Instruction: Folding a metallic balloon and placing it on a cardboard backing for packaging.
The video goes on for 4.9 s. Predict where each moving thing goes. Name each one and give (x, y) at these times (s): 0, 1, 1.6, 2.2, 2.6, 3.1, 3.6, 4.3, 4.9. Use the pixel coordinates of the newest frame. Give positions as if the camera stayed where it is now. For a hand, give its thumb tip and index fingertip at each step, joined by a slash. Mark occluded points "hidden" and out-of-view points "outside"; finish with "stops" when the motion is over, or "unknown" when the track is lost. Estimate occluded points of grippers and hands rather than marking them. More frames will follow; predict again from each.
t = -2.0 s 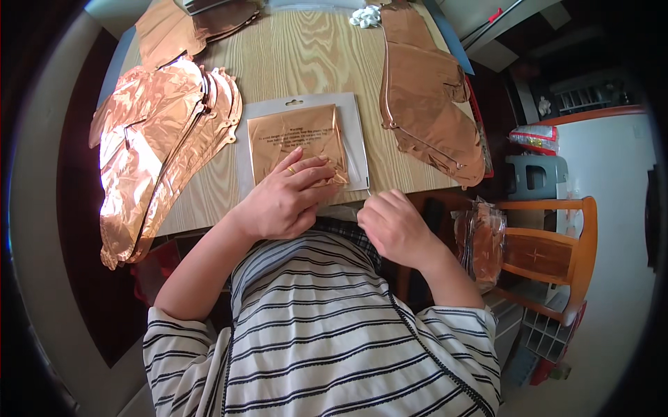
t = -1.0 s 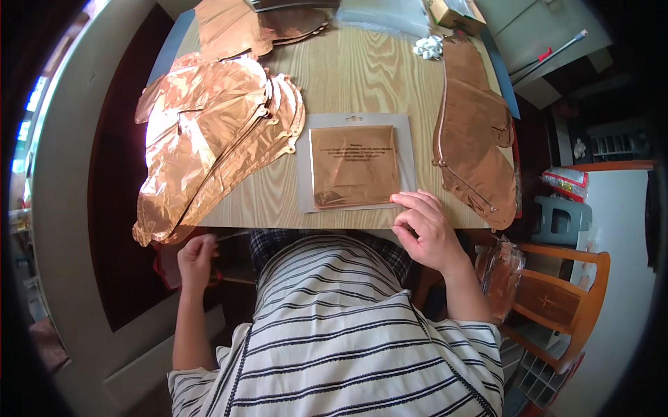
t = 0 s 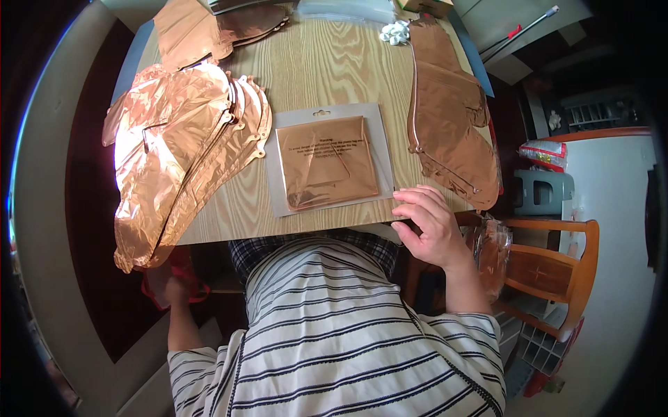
clear packet with folded copper balloon and card: (328, 161) (332, 172) (320, 178) (339, 222) (531, 150) hidden hidden hidden hidden
copper foil balloon, A-shaped: (167, 148) (167, 148) (167, 148) (167, 148) (167, 148) (169, 134) (161, 141) (316, 119) (325, 131)
copper foil balloon, F-shaped: (451, 115) (451, 115) (451, 115) (451, 115) (451, 115) (451, 115) (451, 115) (451, 115) (426, 107)
left hand: (187, 276)/(180, 281) (294, 247)/(298, 230) (269, 230)/(264, 210) (310, 267)/(328, 254) (314, 231)/(324, 220) (161, 198)/(147, 183) (162, 195)/(161, 197) (300, 148)/(299, 112) (333, 128)/(327, 89)
right hand: (397, 226)/(402, 214) (386, 221)/(382, 211) (383, 206)/(395, 191) (431, 209)/(440, 199) (564, 189)/(562, 181) (485, 171)/(487, 166) (486, 155)/(479, 150) (358, 99)/(371, 57) (418, 47)/(435, 52)

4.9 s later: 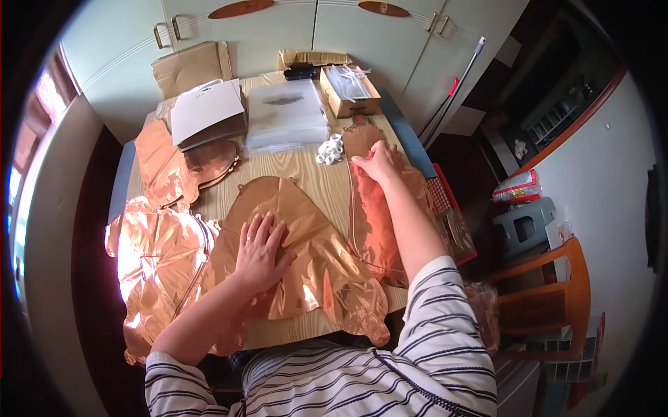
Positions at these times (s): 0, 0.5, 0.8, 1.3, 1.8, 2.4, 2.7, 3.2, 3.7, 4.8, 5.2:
copper foil balloon, A-shaped: (287, 255) (294, 270) (294, 270) (294, 270) (294, 270) (294, 270) (294, 270) (294, 270) (267, 277) (220, 282) (220, 282)
copper foil balloon, F-shaped: (378, 208) (379, 210) (379, 211) (388, 195) (529, 212) (574, 252) (549, 261) (522, 223) (285, 267) (243, 242) (214, 242)
left hand: (291, 256)/(280, 222) (309, 235)/(307, 209) (344, 204)/(347, 185) (370, 192)/(365, 169) (352, 210)/(357, 171) (382, 224)/(368, 198) (385, 232)/(392, 205) (373, 250)/(380, 233) (261, 260)/(258, 230) (196, 193)/(198, 193) (194, 176)/(195, 171)
right hand: (359, 154)/(375, 153) (362, 160)/(374, 161) (363, 160)/(370, 161) (411, 148)/(409, 151) (565, 244)/(565, 230) (614, 244)/(612, 226) (603, 226)/(597, 211) (555, 164)/(548, 157) (270, 177)/(275, 183) (277, 198)/(274, 185) (212, 188)/(209, 183)

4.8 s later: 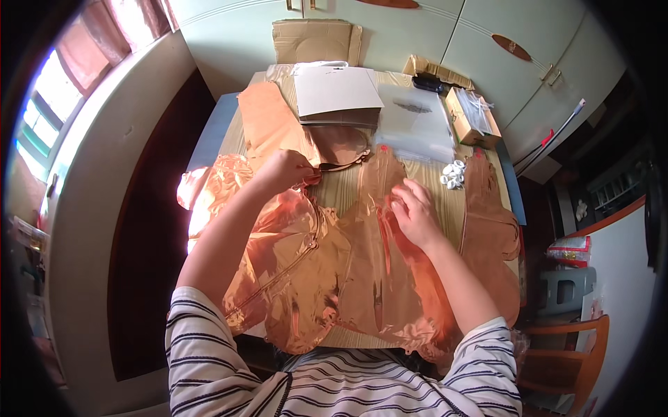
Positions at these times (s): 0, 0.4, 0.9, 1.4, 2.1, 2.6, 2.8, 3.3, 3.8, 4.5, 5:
copper foil balloon, F-shaped: (391, 250) (433, 250) stops
copper foil balloon, L-shaped: (277, 127) (278, 123) (278, 129) (278, 123) (306, 136) (185, 64) (194, 27) (417, 154) (441, 254) (397, 283) (388, 285)
left hand: (308, 172)/(308, 172) (311, 154)/(311, 149) (309, 182)/(317, 176) (305, 155)/(303, 155) (291, 114)/(284, 117) (149, 38)/(151, 40) (174, 9)/(172, 12) (352, 196)/(376, 179) (363, 320)/(373, 291) (353, 314)/(360, 284) (340, 301)/(344, 277)
right hand: (394, 204)/(394, 190) (330, 173)/(326, 166) (329, 168)/(325, 162) (325, 178)/(321, 171) (312, 186)/(311, 175) (303, 172)/(303, 152) (311, 156)/(318, 134) (408, 117)/(401, 113) (484, 292)/(484, 279) (415, 337)/(415, 330) (405, 344)/(405, 332)

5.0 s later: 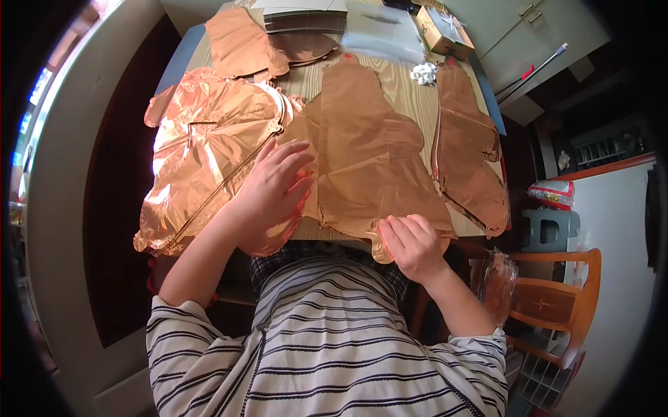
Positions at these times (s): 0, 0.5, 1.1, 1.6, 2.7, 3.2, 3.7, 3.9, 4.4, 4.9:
copper foil balloon, L-shaped: (360, 156) (365, 166) (366, 172) (371, 172) (372, 172) (364, 150) stops
left hand: (309, 184)/(312, 158) (324, 198)/(332, 170) (337, 196)/(350, 165) (336, 198)/(351, 166) (352, 193)/(366, 165) (366, 199)/(383, 181) (351, 210)/(385, 172) (358, 212)/(384, 172) (346, 212)/(385, 172) (359, 181)/(382, 161)
right hand: (387, 236)/(385, 220) (393, 268)/(396, 253) (406, 247)/(384, 250) (413, 242)/(393, 253) (415, 235)/(403, 240) (403, 239)/(406, 236) (372, 249)/(374, 240) (407, 217)/(407, 205) (385, 221)/(389, 193) (387, 223)/(388, 196)

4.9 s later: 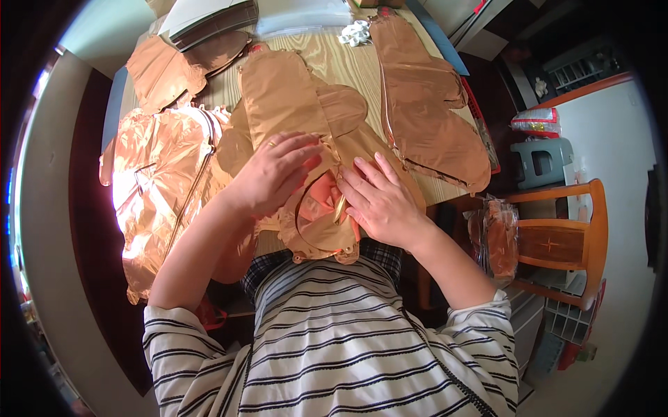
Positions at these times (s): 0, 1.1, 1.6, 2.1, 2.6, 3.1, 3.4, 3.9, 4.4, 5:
copper foil balloon, F-shaped: (344, 104) (344, 104) (344, 104) (344, 104) (344, 104) (335, 104) (307, 103) (325, 102) (300, 121) (302, 119)
copper foil balloon, L-shaped: (301, 136) (300, 140) (298, 143) (294, 140) (305, 149) (304, 137) (305, 143) stops
left hand: (306, 176)/(324, 148) (327, 186)/(345, 166) (331, 208)/(347, 187) (325, 188)/(340, 170) (297, 152)/(296, 122) stops
right hand: (352, 210)/(343, 182) (362, 235)/(356, 220) (365, 238)/(354, 221) (362, 237)/(354, 219) (378, 226)/(352, 199) (348, 105)/(357, 104) (305, 113)/(298, 110) (331, 114)/(320, 102) (316, 127)/(308, 101) (320, 116)/(309, 95)

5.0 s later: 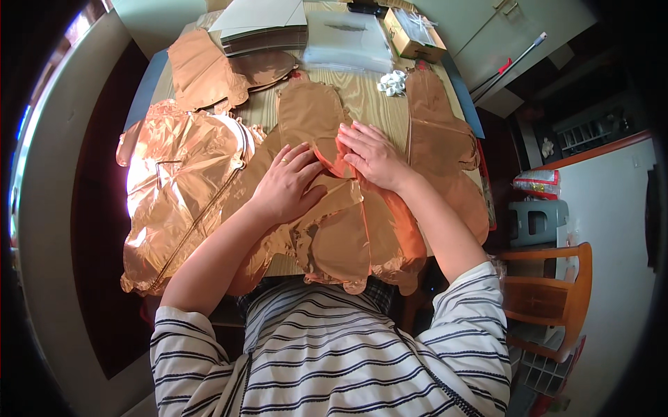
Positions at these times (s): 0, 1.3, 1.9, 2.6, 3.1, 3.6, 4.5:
copper foil balloon, A-shaped: (388, 224) (388, 224) (388, 224) (377, 220) (326, 227) (320, 220) (321, 221)
copper foil balloon, F-shaped: (334, 158) (331, 168) (335, 183) (333, 187) (325, 181) stops
copper foil balloon, L-shaped: (332, 182) (318, 189) (328, 197) (325, 185) (316, 156) (316, 153) (319, 151)
left hand: (323, 189)/(324, 163) (272, 216)/(274, 191) (333, 231)/(332, 172) (327, 236)/(328, 177) (320, 230)/(324, 176) (323, 236)/(327, 175) (299, 177)/(315, 149)
right hand: (346, 156)/(340, 135) (349, 181)/(345, 141) (348, 184)/(342, 143) (422, 267)/(420, 279) (331, 278)/(329, 269) (341, 207)/(346, 170) (332, 216)/(345, 169)

